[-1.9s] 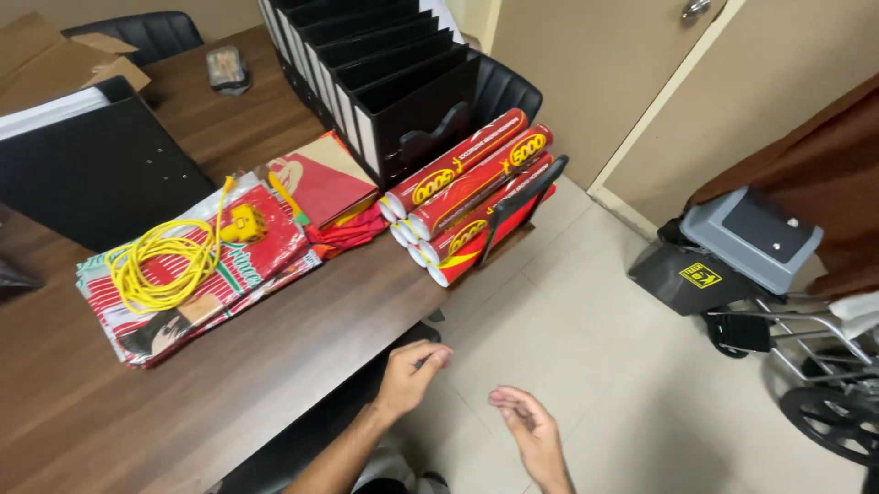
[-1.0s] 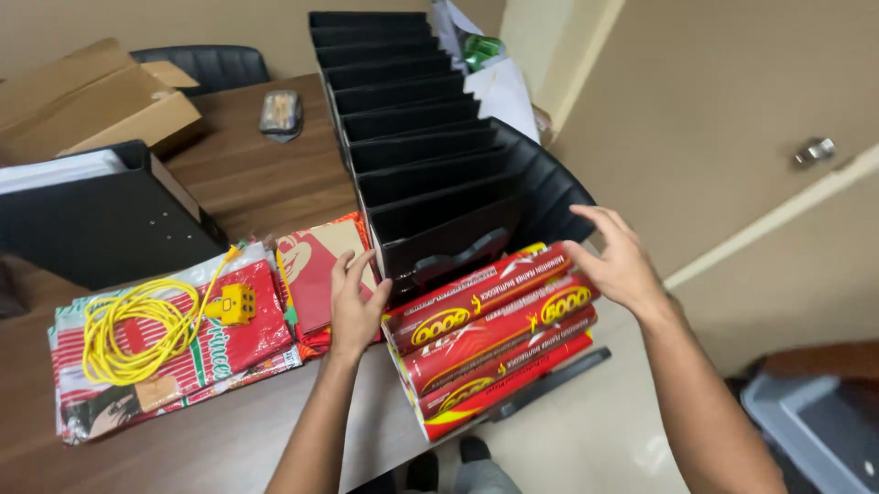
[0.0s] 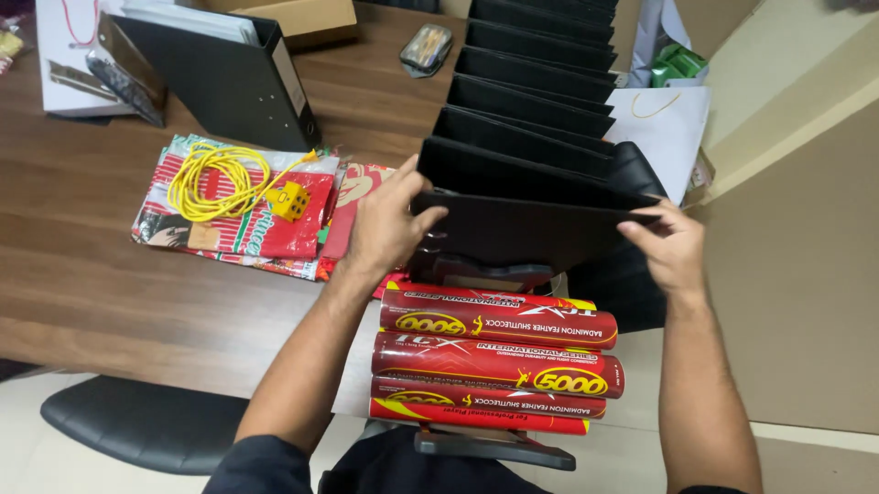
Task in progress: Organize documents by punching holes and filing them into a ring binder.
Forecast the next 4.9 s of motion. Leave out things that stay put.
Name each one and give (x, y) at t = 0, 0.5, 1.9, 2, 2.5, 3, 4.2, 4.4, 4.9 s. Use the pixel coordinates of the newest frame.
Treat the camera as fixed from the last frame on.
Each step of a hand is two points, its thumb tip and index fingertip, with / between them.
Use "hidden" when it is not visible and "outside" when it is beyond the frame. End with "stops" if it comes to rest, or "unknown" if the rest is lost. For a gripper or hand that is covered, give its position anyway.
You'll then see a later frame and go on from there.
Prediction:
black lever arch binder: (525, 213) (559, 231) (53, 407) outside outside outside (73, 244) (84, 248) (62, 241)
left hand: (443, 212)/(425, 188) (408, 268)/(347, 249) outside outside outside outside outside/(22, 269) outside/(7, 304) outside
right hand: (623, 226)/(629, 216) (858, 301)/(851, 279) (147, 479)/(162, 426) (101, 467)/(128, 414) outside/(26, 333) (23, 275)/(43, 263) (181, 318)/(205, 298) (206, 306)/(221, 297) (206, 270)/(238, 253)

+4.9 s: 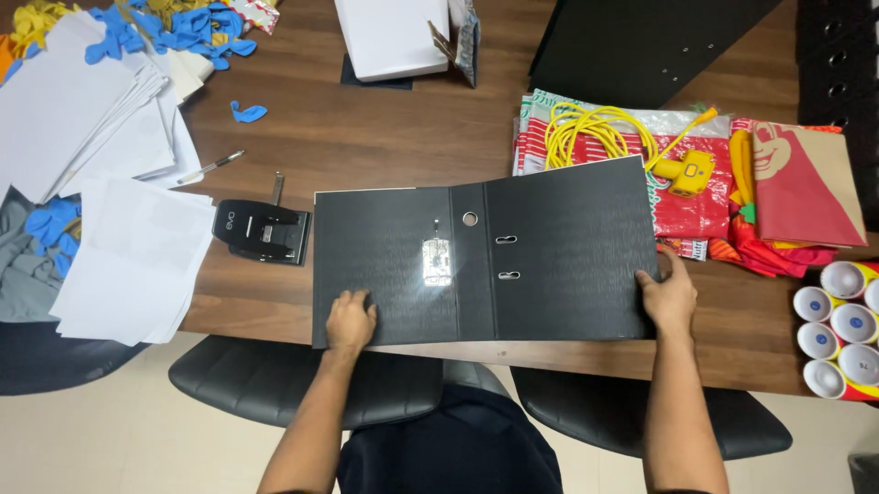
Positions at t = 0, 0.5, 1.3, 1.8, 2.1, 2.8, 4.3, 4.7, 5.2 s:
black lever arch binder: (483, 261) (486, 264) (492, 267) (502, 272) (506, 271) (512, 266) (497, 254) stops
left hand: (373, 304)/(363, 290) (400, 251)/(405, 247) (420, 225)/(432, 225) (372, 299)/(348, 270) (375, 296)/(351, 266) (344, 307)/(342, 287) (337, 327)/(324, 289) (323, 310)/(321, 287) (330, 325)/(334, 319)
right hand: (636, 274)/(662, 250) (439, 325)/(455, 278) (428, 332)/(456, 278) (431, 334)/(461, 280) (438, 329)/(463, 281) (401, 347)/(426, 322) (586, 350)/(624, 353) (536, 347)/(549, 340) (466, 333)/(465, 328)

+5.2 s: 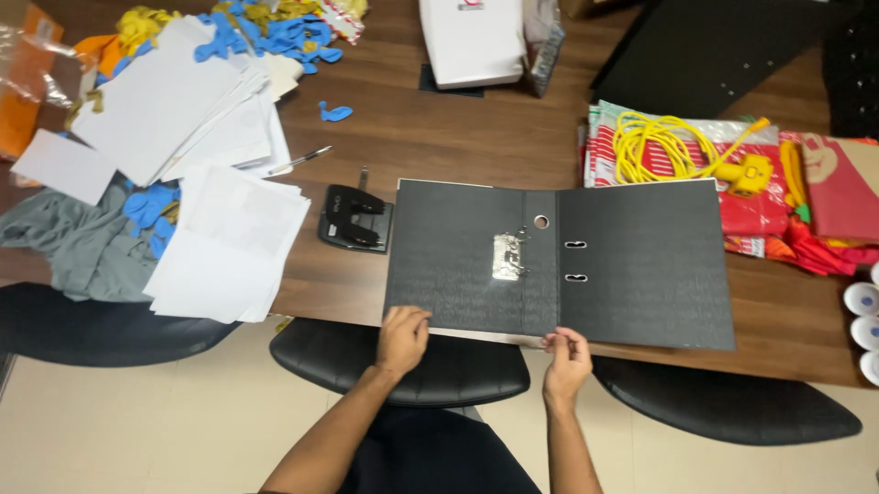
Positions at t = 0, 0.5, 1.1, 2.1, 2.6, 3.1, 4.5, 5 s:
black hole punch: (356, 220) (356, 220) (339, 213) (352, 170) (352, 170) (341, 164) (183, 212) (183, 212)
stack of white paper sheets: (228, 244) (228, 244) (228, 244) (218, 244) (238, 247) (185, 224) (179, 252) (228, 277)
left hand: (425, 321)/(428, 315) (347, 294)/(352, 289) (342, 215)/(345, 222) (220, 234)/(211, 218) (205, 246)/(203, 238) (151, 236)/(158, 232) (128, 268)/(134, 245) (193, 282)/(198, 265)
right hand: (560, 334)/(558, 329) (437, 311)/(435, 306) (347, 321)/(349, 314) (362, 288)/(369, 283) (284, 248)/(305, 238) (348, 175)/(384, 155) (227, 261)/(238, 247) (264, 286)/(265, 280)

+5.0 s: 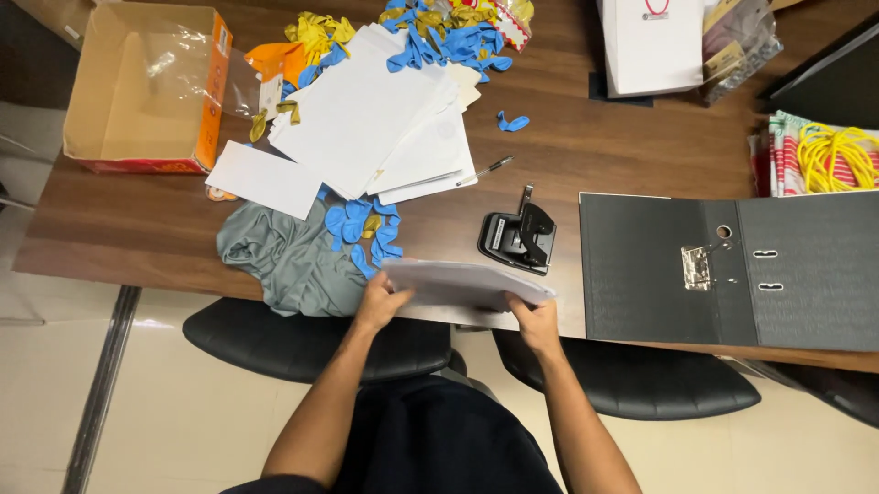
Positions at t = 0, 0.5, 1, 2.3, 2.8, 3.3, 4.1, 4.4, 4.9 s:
stack of white paper sheets: (464, 285) (508, 207) (435, 228) (475, 282) (472, 288) (474, 285) (505, 281) (512, 290) (506, 279)
left hand: (413, 289)/(411, 271) (380, 266)/(389, 258) (399, 236)/(391, 220) (424, 284)/(424, 273) (422, 290)/(426, 278) (422, 291)/(425, 277) (441, 247)/(449, 242) (445, 259)/(444, 248) (430, 283)/(434, 263)
right hand: (507, 295)/(503, 288) (525, 261)/(526, 247) (465, 284)/(463, 270) (516, 293)/(513, 286) (502, 294)/(498, 285) (500, 292)/(494, 290) (571, 292)/(566, 278) (578, 280)/(572, 273) (579, 284)/(574, 274)

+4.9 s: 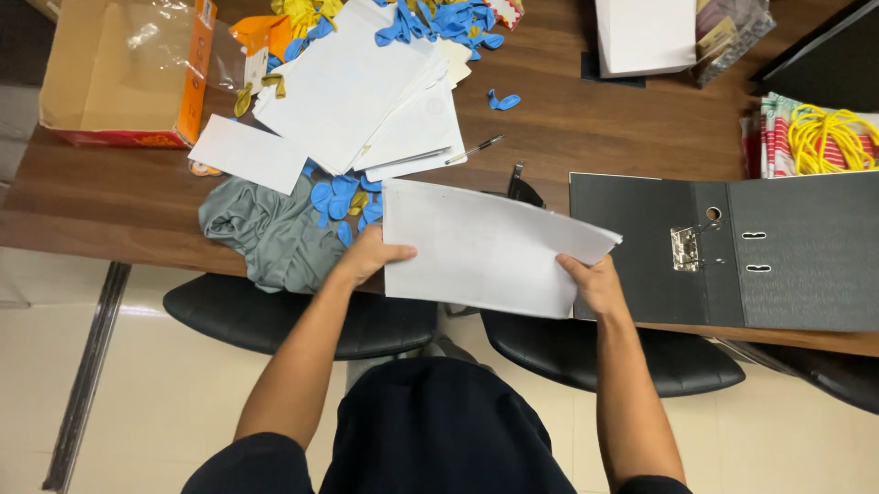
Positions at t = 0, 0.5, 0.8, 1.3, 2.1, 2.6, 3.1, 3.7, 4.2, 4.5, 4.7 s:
stack of white paper sheets: (488, 250) (472, 273) (473, 262) (474, 258) (481, 104) (473, 88) (429, 249) (448, 243) (440, 244) (434, 251) (439, 239)
left hand: (412, 254)/(416, 235) (408, 262)/(409, 251) (410, 263)/(409, 254) (407, 267)/(401, 259) (438, 228)/(436, 200) (413, 241)/(425, 220) (378, 236)/(386, 220) (394, 255)/(397, 248) (397, 243)/(405, 236) (400, 249)/(407, 244) (403, 251)/(401, 246)
right hand: (561, 257)/(557, 248) (529, 276)/(528, 269) (529, 274)/(528, 267) (529, 276)/(528, 266) (549, 215)/(544, 161) (469, 169)/(481, 146) (472, 250)/(469, 243) (470, 260)/(472, 251) (471, 256)/(463, 239) (472, 266)/(457, 246) (474, 253)/(468, 249)

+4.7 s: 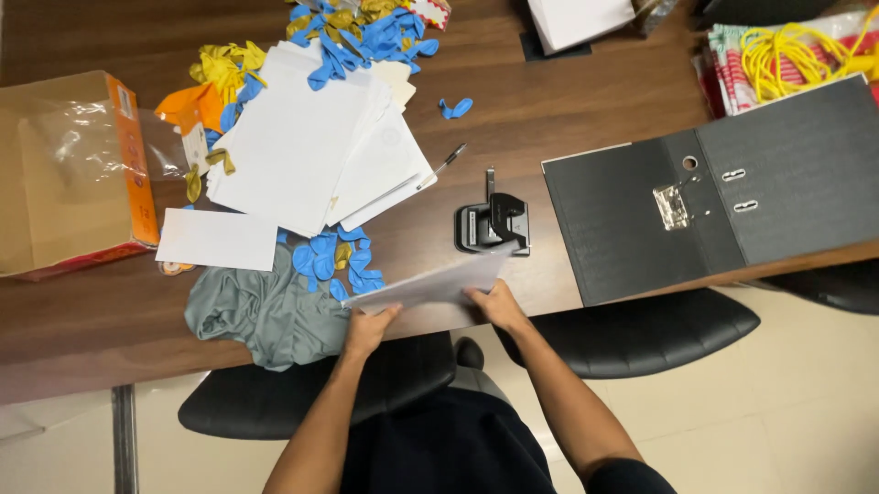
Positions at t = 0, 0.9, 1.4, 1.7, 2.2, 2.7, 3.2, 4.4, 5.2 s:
stack of white paper sheets: (431, 285) (416, 264) (410, 255) (398, 297) (451, 268) (468, 297) (463, 302) (436, 281) (471, 300)
left hand: (399, 307)/(395, 302) (398, 317)/(391, 310) (353, 288)/(352, 278) (348, 285)/(363, 273) (328, 287)/(338, 251) (385, 299)/(392, 286) (386, 312)/(394, 301) (348, 257)/(339, 229) (429, 305)/(420, 298)
right hand: (470, 291)/(462, 287) (474, 265)/(462, 272) (488, 243)/(489, 218) (477, 272)/(469, 252) (532, 261)/(528, 252) (522, 302)/(519, 298) (514, 306)/(512, 304) (501, 302)/(497, 295) (504, 303)/(498, 298)

